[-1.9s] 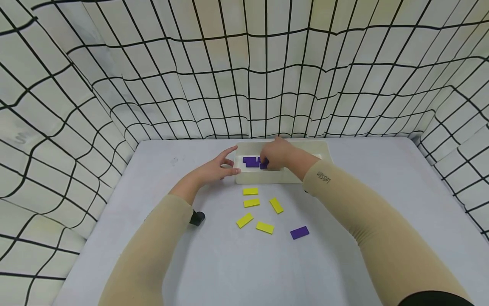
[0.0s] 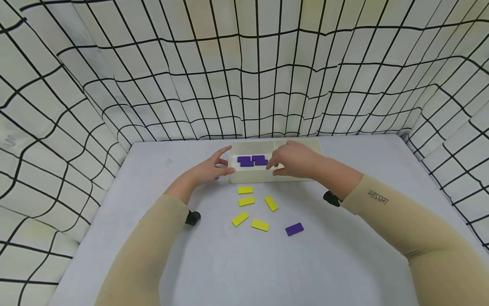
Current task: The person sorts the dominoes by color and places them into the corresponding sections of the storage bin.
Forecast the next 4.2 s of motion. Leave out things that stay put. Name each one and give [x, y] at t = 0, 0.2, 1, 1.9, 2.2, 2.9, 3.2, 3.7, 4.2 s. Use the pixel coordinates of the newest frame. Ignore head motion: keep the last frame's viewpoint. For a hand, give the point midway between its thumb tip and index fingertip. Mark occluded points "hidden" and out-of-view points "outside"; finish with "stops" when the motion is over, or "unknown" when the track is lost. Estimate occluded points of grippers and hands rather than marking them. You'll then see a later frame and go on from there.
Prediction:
purple domino: [294, 229] [294, 229] [294, 229] [294, 228] [293, 226] [285, 199] [277, 180] [259, 161] [254, 160]
right hand: [262, 174] [269, 182] [282, 216] [283, 231] [283, 227] [275, 201] [266, 183] [250, 164] [244, 161]

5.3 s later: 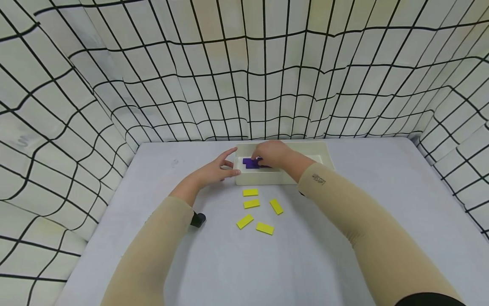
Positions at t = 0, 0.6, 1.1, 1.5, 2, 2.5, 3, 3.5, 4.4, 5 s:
yellow domino: [277, 207] [277, 207] [277, 207] [277, 207] [277, 207] [275, 205] [276, 205] [278, 204] [285, 188] [296, 163]
right hand: [246, 163] [250, 166] [261, 176] [269, 188] [265, 203] [263, 207] [264, 207] [266, 208] [273, 191] [284, 166]

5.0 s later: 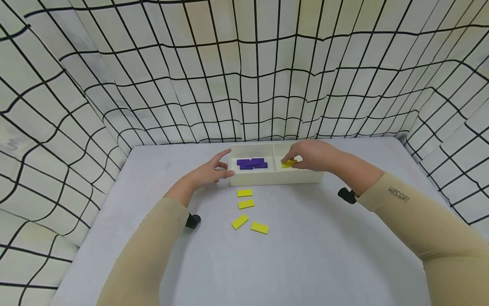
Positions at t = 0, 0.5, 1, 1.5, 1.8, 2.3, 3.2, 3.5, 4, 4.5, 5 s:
right hand: [278, 166] [275, 162] [274, 161] [273, 161] [273, 159] [272, 157] [265, 174] [258, 189] [250, 211] [246, 228] [246, 231]

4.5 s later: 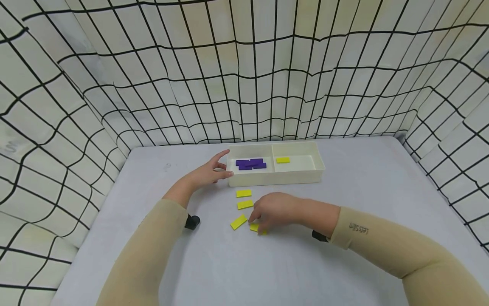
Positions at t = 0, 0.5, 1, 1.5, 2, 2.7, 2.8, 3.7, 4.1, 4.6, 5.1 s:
yellow domino: [258, 228] [258, 227] [259, 225] [261, 215] [268, 200] [298, 165] [299, 162] [298, 159] stops
right hand: [245, 228] [245, 231] [246, 229] [249, 218] [258, 203] [286, 167] [287, 164] [288, 161] [287, 160] stops

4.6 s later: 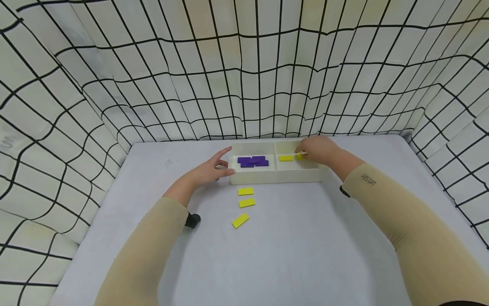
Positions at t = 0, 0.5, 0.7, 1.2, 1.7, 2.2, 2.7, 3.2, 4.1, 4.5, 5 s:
yellow domino: [240, 220] [240, 220] [240, 220] [240, 220] [240, 220] [240, 220] [240, 220] [239, 221] [248, 207] [266, 187] [288, 164]
right hand: [289, 156] [288, 156] [287, 159] [281, 166] [261, 185] [238, 208] [231, 220] [230, 223] [239, 208] [257, 189] [279, 167]

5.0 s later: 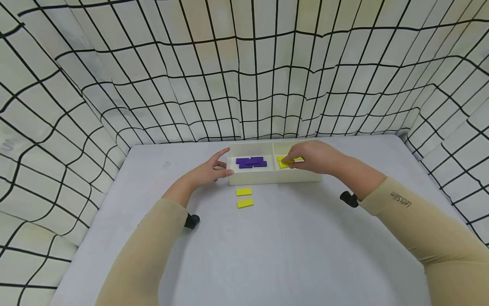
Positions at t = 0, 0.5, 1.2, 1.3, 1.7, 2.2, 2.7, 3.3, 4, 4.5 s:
right hand: [277, 167] [278, 163] [275, 167] [274, 167] [274, 166] [273, 161] [278, 159] [267, 171] [240, 193] [234, 202]

